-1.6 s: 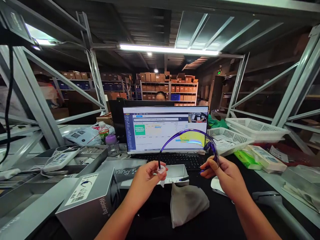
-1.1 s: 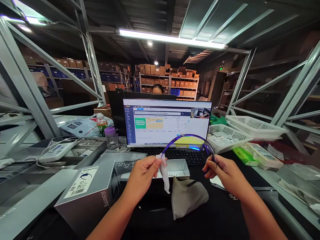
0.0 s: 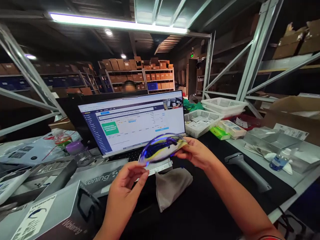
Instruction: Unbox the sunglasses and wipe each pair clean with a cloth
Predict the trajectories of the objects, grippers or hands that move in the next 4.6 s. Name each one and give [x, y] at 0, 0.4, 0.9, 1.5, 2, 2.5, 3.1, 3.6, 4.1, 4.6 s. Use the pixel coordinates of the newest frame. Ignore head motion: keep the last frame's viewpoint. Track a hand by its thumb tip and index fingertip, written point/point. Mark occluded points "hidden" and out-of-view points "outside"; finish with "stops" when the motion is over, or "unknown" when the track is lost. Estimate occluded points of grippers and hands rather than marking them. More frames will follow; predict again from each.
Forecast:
purple-framed sunglasses: [162, 149] [179, 140] [178, 140] [167, 157] [162, 157] [144, 181] [138, 188] [137, 204] [140, 197] [136, 206]
gray drawstring pouch: [172, 186] [177, 182] [137, 180] [125, 188] [125, 192] [114, 201] [106, 200] [109, 202] [107, 205] [113, 203]
left hand: [146, 171]/[144, 166] [166, 184]/[160, 168] [116, 173]/[120, 164] [140, 182]/[137, 177] [123, 190]/[126, 194] [116, 200]/[122, 203] [112, 205]/[121, 207] [113, 212]/[121, 212] [118, 219]/[126, 222] [123, 222]/[129, 220]
right hand: [180, 144]/[176, 143] [188, 136]/[187, 134] [188, 135]/[184, 134] [175, 149]/[175, 151] [174, 151]/[173, 154] [155, 181]/[158, 186] [152, 188]/[149, 192] [154, 197]/[145, 201] [147, 196]/[147, 206] [141, 207]/[139, 207]

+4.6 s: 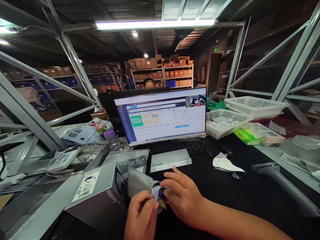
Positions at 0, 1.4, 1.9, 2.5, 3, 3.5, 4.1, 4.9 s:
gray drawstring pouch: [143, 185] [155, 178] [170, 174] [175, 175] [170, 175] [170, 170] [181, 180] [174, 212]
black glasses case: hidden hidden hidden hidden [166, 200] [165, 196] [179, 232] [174, 229]
left hand: [151, 202]/[155, 202] [164, 206]/[164, 202] unknown
right hand: [167, 194]/[164, 193] [175, 184]/[174, 186] [194, 147]/[191, 151] [201, 138]/[200, 139] [178, 185]/[162, 168] [181, 174]/[166, 163] [179, 192]/[180, 174] [179, 227]/[174, 209]

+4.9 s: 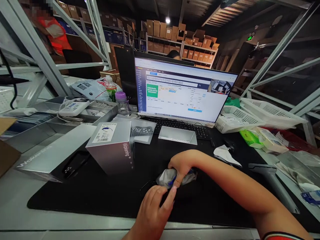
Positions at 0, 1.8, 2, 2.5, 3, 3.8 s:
black glasses case: [175, 189] [167, 181] [168, 187] [167, 184] [166, 181] [175, 181]
right hand: [178, 188]/[174, 176] [180, 197]/[168, 157] [183, 196]/[170, 170] [181, 195]/[168, 167] [181, 194]/[165, 166] [174, 186]/[166, 165]

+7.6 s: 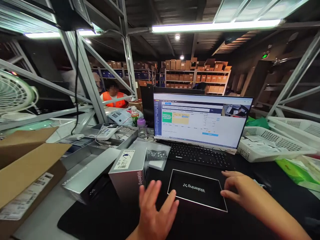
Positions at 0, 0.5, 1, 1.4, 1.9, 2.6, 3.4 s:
black glasses case: [197, 189] [194, 189] [199, 186] [204, 172] [209, 182] [204, 176] hidden
silver inner box tray: [197, 191] [194, 190] [199, 188] [202, 179] [205, 189] [203, 185] hidden
silver box sleeve with glasses print: [130, 173] [120, 169] [136, 165] [146, 162] [156, 168] [153, 167] [178, 183]
left hand: [168, 194]/[172, 191] [135, 164]/[115, 155] unknown
right hand: [222, 198]/[221, 191] [218, 213]/[204, 171] [223, 202]/[208, 168] [220, 194]/[212, 159] [231, 205]/[215, 166] [226, 197]/[213, 163] [190, 209]/[199, 164]

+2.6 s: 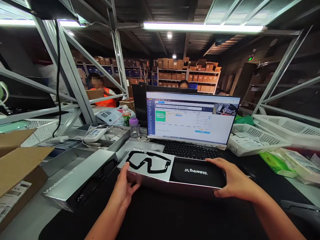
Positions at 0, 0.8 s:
silver box sleeve with glasses print: [147, 167] [172, 181]
left hand: [130, 163]/[132, 165] [153, 180]/[151, 179]
right hand: [218, 191]/[206, 160] [185, 205]/[192, 161]

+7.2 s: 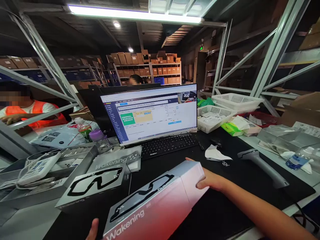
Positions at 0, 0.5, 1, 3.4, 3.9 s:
silver box sleeve with glasses print: [147, 208] [150, 218] [149, 213] hidden hidden
silver inner box tray: [193, 180] [193, 184] [193, 178] hidden [168, 233]
right hand: [201, 191]/[186, 158] [205, 206]/[190, 163] [206, 195]/[193, 162] unknown

